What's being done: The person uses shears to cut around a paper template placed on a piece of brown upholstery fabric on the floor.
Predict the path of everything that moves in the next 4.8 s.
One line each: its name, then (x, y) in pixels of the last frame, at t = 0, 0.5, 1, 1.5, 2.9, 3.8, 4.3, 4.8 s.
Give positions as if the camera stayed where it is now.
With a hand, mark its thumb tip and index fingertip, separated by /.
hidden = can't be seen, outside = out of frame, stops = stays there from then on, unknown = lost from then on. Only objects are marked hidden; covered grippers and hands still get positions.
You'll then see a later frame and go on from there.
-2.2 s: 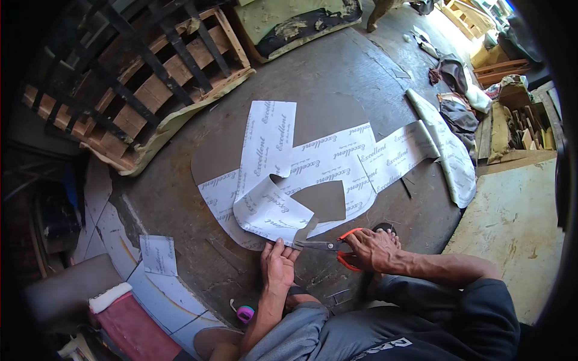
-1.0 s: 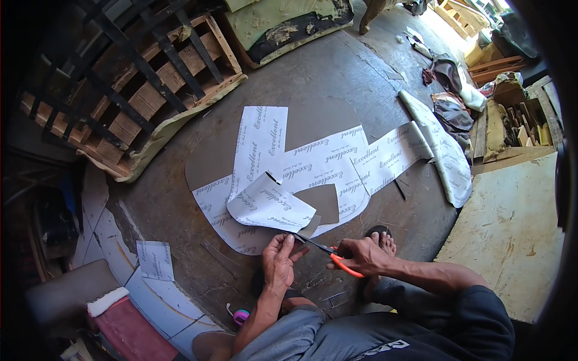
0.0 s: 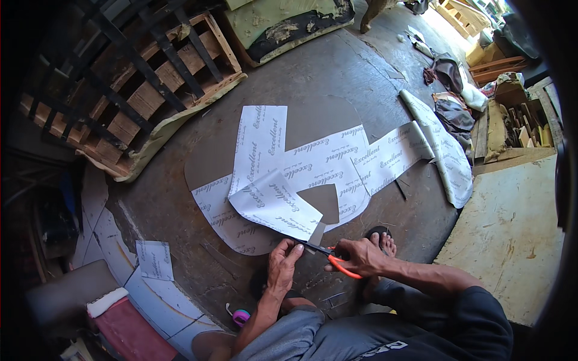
orange-handled shears: (329, 255) (329, 257) (328, 257) (325, 257) (317, 259) (314, 252) (390, 227) (397, 226)
long white-backed fabric strip: (259, 155) (260, 155) (259, 156) (258, 158) (260, 160) (253, 170) (253, 162) (253, 162)
white printed square template: (278, 207) (278, 208) (278, 209) (277, 209) (280, 213) (271, 223) (285, 243) (285, 243)
square brown fabric piece: hidden hidden hidden hidden hidden (298, 254) (294, 279) (233, 205)
left hand: (302, 243)/(303, 243) (291, 237)/(292, 240) (294, 237)/(293, 238) (297, 242)/(296, 242) (282, 239)/(285, 245) (294, 251)/(298, 253) (266, 284)/(281, 276) (206, 213)/(207, 211)
right hand: (329, 267)/(345, 253) (326, 267)/(339, 260) (326, 267)/(338, 261) (323, 268)/(340, 259) (316, 269)/(328, 255) (316, 263)/(324, 254) (386, 239)/(384, 221) (289, 196)/(289, 174)

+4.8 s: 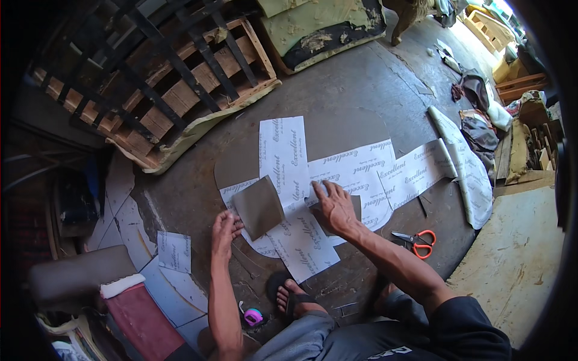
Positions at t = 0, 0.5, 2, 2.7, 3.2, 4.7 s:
white printed square template: (305, 250) (305, 250) (348, 225) (293, 213) stops
square brown fabric piece: (259, 208) (247, 213) (295, 208) (276, 216) stops
brown fabric piece with curved edge: (348, 209) (376, 196) (386, 193) stops
left hand: (232, 213)/(234, 210) (234, 221)/(232, 216) (276, 220)/(274, 217) (277, 227)/(280, 226) (284, 228)/(280, 227) (285, 227)/(280, 228)
right hand: (314, 204)/(317, 183) (376, 179)/(376, 176) (352, 224)/(358, 205) (303, 209)/(308, 193) (305, 213)/(310, 196) (313, 205)/(319, 203)

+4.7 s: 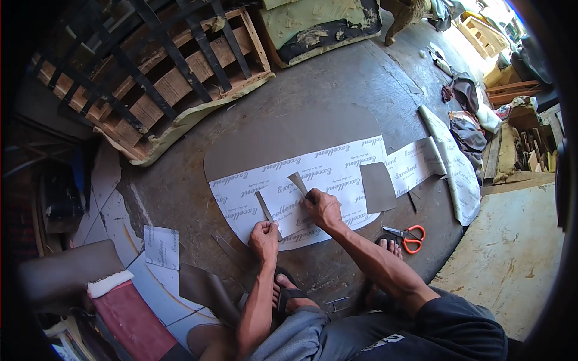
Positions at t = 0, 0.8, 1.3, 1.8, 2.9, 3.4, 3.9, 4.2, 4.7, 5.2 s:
orange-handled shears: (405, 236) (405, 236) (405, 236) (402, 233) (328, 242) (329, 235) (330, 235) (328, 230) (322, 221) (317, 215)
left hand: (274, 220)/(269, 222) (298, 225)/(293, 212) (304, 228)/(300, 217) (307, 226)/(305, 218) (308, 224)/(309, 218) (309, 224)/(310, 218) (310, 225)/(310, 218) (308, 226)/(309, 220) (306, 226)/(307, 220) (297, 225)/(299, 220)
right hand: (304, 199)/(309, 197) (302, 200)/(307, 199) (357, 218)/(358, 211) (405, 245)/(410, 232) (319, 249)/(326, 256) (321, 241)/(328, 251) (323, 244)/(328, 248) (320, 238)/(327, 245) (314, 229)/(324, 237) (310, 223)/(321, 232)

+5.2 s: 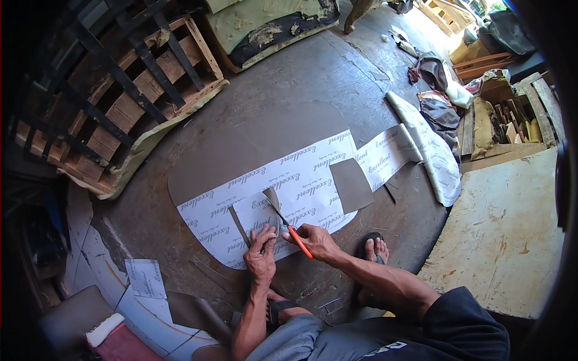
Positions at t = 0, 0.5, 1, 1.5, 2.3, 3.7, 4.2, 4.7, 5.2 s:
orange-handled shears: (290, 229) (286, 224) (299, 202) (289, 191) (274, 238) (304, 254) (292, 243) (294, 244) (289, 245)
white printed square template: (257, 218) (256, 214) (257, 214) (259, 219) (237, 235) (238, 230) stops
square brown fabric piece: (239, 226) (239, 221) (240, 220) (247, 202) (246, 219) stops
left hand: (273, 236)/(274, 232) (263, 237)/(263, 233) (260, 238)/(260, 234) (248, 241)/(251, 238) (257, 255)/(252, 237) (260, 252)/(260, 232) unknown
right hand: (285, 233)/(299, 239) (280, 226)/(294, 233) (287, 209)/(297, 214) (283, 202)/(294, 200) (261, 250)/(270, 243) (307, 258)/(317, 257) (292, 246)/(307, 250) (294, 250)/(308, 250) (289, 249)/(304, 251)

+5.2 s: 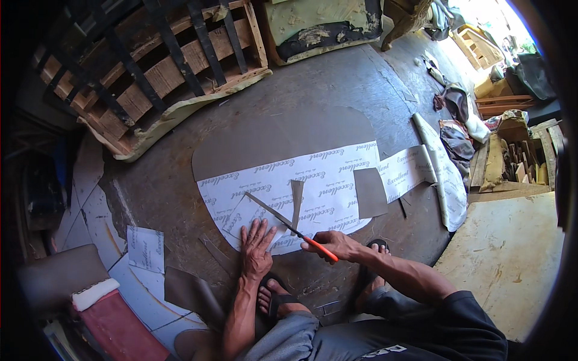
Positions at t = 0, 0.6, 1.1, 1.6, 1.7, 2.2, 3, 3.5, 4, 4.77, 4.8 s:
orange-handled shears: (305, 238) (301, 236) (293, 234) (286, 229) (287, 230) (279, 226) (311, 249) (309, 262) stops
white printed square template: (253, 217) (254, 217) (252, 218) (249, 219) (248, 218) (244, 219) (229, 227) (174, 242) (168, 251) (236, 213) (234, 212)
tapered brown fabric offcut: (296, 200) (296, 200) (296, 200) (296, 200) (296, 200) (296, 200) (296, 200) (263, 206) (212, 265) hidden hidden
thin brown fabric offcut: hidden hidden hidden hidden hidden (275, 214) (275, 214) (262, 202) hidden hidden hidden
left hand: (265, 245)/(274, 225) (267, 244)/(275, 226) (266, 243)/(273, 228) (256, 238)/(265, 229) (255, 237)/(263, 229) (245, 236)/(254, 231) (212, 238)/(216, 223) (157, 265)/(154, 245) (154, 274)/(150, 252) (238, 237)/(247, 227) (235, 238)/(241, 227)
right hand: (305, 242)/(315, 248) (301, 241)/(313, 248) (292, 239)/(305, 244) (283, 236)/(297, 241) (284, 238)/(297, 242) (274, 233)/(290, 236) (317, 252)/(323, 240) (272, 218)/(273, 211) (233, 270)/(229, 262) (238, 193)/(238, 192) (235, 192)/(234, 191)

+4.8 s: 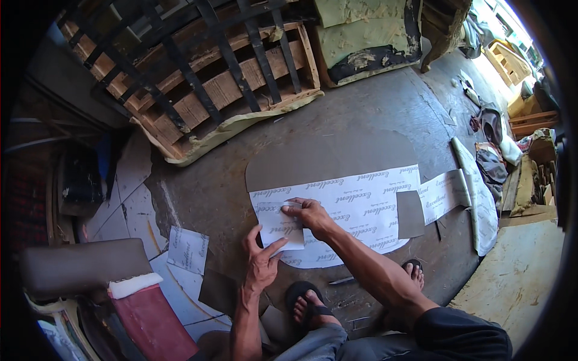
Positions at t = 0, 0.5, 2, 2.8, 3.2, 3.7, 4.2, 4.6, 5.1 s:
white printed square template: (281, 225) (274, 216) (273, 213) stops
left hand: (279, 249)/(287, 239) (260, 231)/(260, 228) (261, 227)/(259, 228) (261, 225)/(259, 228) (260, 224)/(260, 226) (260, 224)/(261, 227) (261, 223)/(261, 226) (259, 224)/(260, 226) (264, 221)/(257, 218)
right hand: (284, 206)/(282, 205) (270, 193)/(270, 190) (282, 187)/(284, 183) (284, 185)/(287, 178) (282, 186)/(283, 180) (281, 183)/(282, 180) stops

